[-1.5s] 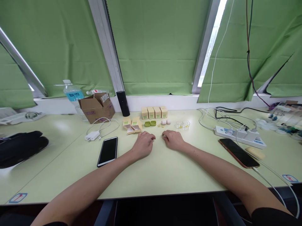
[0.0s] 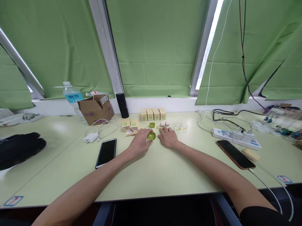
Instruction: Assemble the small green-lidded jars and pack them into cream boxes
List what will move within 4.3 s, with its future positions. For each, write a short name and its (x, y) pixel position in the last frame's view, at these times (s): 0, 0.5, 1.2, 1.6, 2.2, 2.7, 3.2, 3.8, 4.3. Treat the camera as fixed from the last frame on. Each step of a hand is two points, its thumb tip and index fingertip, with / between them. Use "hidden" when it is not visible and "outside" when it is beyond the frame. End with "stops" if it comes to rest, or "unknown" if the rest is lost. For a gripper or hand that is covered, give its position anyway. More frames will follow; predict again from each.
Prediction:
green jar lid: (151, 136) (150, 136) (156, 140) (157, 143) (157, 145) (157, 144) (157, 142) stops
small yellow loop handle: (160, 130) (163, 134) (162, 139) hidden hidden hidden hidden hidden hidden
left hand: (150, 140)/(153, 133) (151, 141)/(153, 132) (157, 145)/(158, 136) (157, 147)/(159, 135) (158, 149)/(159, 138) (156, 147)/(159, 137) (155, 145)/(157, 136) (155, 144)/(157, 136) (154, 139)/(157, 137)
right hand: (159, 135)/(159, 131) (164, 135)/(163, 135) (163, 140)/(160, 139) (162, 142)/(158, 144) (161, 143)/(158, 148) (161, 144)/(157, 145) (159, 146)/(157, 143) (160, 145)/(156, 143) (160, 144)/(159, 137)

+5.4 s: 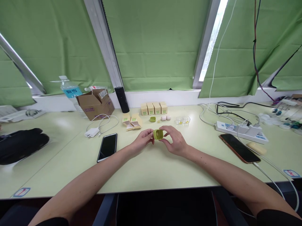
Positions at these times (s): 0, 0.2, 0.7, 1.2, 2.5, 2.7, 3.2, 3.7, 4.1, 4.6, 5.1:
green jar lid: (159, 134) (159, 133) (157, 136) (157, 136) (150, 128) (150, 127) (150, 127) (150, 126) (152, 128) (154, 130) (154, 130)
pale pink jar insert: (168, 117) (168, 117) (168, 117) (168, 117) (168, 117) (167, 118) (167, 118) (159, 121) (157, 128) (159, 130) (160, 130)
left hand: (156, 133)/(157, 136) (153, 131)/(155, 134) (155, 138)/(160, 133) (155, 138)/(161, 132) (148, 128)/(152, 127) (148, 127)/(151, 127) (148, 127)/(150, 125) (148, 126)/(150, 124) (152, 128)/(151, 126) (155, 130)/(154, 126) (155, 131)/(154, 127)
right hand: (161, 138)/(159, 129) (161, 138)/(159, 129) (162, 138)/(156, 138) (161, 137)/(156, 138) (173, 119)/(171, 114) (170, 118)/(169, 116) (170, 119)/(170, 117) (160, 120)/(163, 119) (157, 129)/(157, 128) (156, 130)/(156, 130) (157, 130)/(156, 131)

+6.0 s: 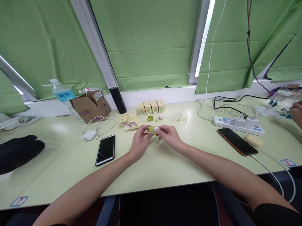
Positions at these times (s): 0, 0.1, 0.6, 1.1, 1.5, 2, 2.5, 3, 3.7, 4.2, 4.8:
pale pink jar insert: (157, 130) (157, 131) (157, 132) (157, 131) (157, 133) (157, 132) (155, 132) (152, 130) (153, 135) stops
left hand: (153, 131)/(151, 127) (152, 131)/(151, 126) (152, 131)/(152, 127) (152, 131)/(151, 127) (153, 132)/(151, 127) (154, 133)/(152, 128) (155, 136)/(153, 124) (153, 132)/(151, 123) (155, 135)/(157, 128) (156, 135)/(156, 128) (158, 138)/(158, 128)
right hand: (154, 130)/(153, 131) (154, 130)/(153, 131) (153, 132)/(152, 133) (155, 131)/(153, 132) (154, 132)/(153, 133) (155, 131)/(154, 132) (153, 131)/(153, 133) (154, 136)/(154, 130) (157, 137)/(153, 132) stops

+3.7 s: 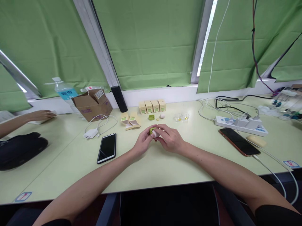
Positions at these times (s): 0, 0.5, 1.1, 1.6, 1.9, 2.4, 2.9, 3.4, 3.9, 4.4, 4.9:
green jar lid: (151, 131) (152, 131) (152, 131) (151, 132) (151, 132) (148, 125) (147, 124) (151, 127) (152, 131) (153, 134) (153, 135)
small yellow loop handle: hidden hidden hidden hidden hidden hidden hidden (148, 125) (151, 129) (152, 132) (152, 133)
pale pink jar insert: (154, 134) (154, 134) (155, 133) (153, 134) (154, 134) (151, 126) (150, 125) hidden hidden hidden hidden
small clear jar: (177, 118) (177, 118) (177, 118) (177, 118) (177, 118) (174, 120) (172, 121) (156, 136) (154, 140) stops
left hand: (156, 134)/(158, 127) (157, 134)/(156, 128) (159, 137)/(159, 127) (156, 133)/(159, 129) (156, 135)/(159, 128) (150, 128)/(151, 121) (149, 128)/(148, 119) (153, 132)/(150, 122) (153, 135)/(152, 127) (152, 139)/(153, 131) (152, 140)/(154, 132)
right hand: (157, 135)/(154, 131) (157, 135)/(154, 134) (158, 135)/(153, 132) (155, 138)/(151, 133) (157, 136)/(151, 132) (165, 126)/(165, 119) (173, 125)/(174, 124) (159, 142)/(158, 128) (156, 144)/(156, 135) (154, 145)/(158, 137) (153, 145)/(158, 138)

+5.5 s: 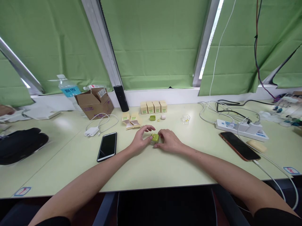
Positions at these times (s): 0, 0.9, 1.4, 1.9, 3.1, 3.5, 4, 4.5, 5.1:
green jar lid: (155, 137) (159, 130) stops
small yellow loop handle: (154, 136) (159, 129) stops
small clear jar: (155, 143) (159, 136) stops
cream cardboard box: (134, 119) (136, 118) (137, 117) (153, 110) (157, 123) (157, 124) (158, 124) (156, 123) (156, 122)
left hand: (153, 137)/(154, 131) (140, 122)/(139, 115) (143, 121)/(138, 112) (150, 119)/(151, 112) (154, 132)/(156, 122) (155, 133)/(155, 124) (157, 139)/(155, 119) (154, 131)/(154, 123) (153, 133)/(154, 124)
right hand: (153, 147)/(158, 138) (159, 136)/(161, 130) (160, 133)/(163, 121) (161, 133)/(156, 120) (161, 133)/(158, 123) (161, 132)/(157, 125) (162, 129)/(159, 122) (161, 135)/(157, 125) (158, 136)/(156, 126)

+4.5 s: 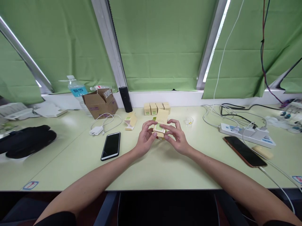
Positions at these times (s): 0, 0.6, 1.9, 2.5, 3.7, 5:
small yellow loop handle: (163, 131) (163, 131) (163, 131) (167, 130) (167, 126) hidden
cream cardboard box: (160, 124) (160, 124) (150, 123) (152, 128) (164, 138) (163, 138)
left hand: (158, 133)/(157, 124) (157, 134)/(157, 125) (151, 128)/(143, 120) (153, 133)/(146, 121) (161, 140)/(158, 135) (161, 139)/(158, 134)
right hand: (164, 136)/(160, 126) (161, 138)/(160, 127) (164, 136)/(163, 120) (168, 136)/(167, 127) (167, 135)/(167, 127) (165, 133)/(163, 136)

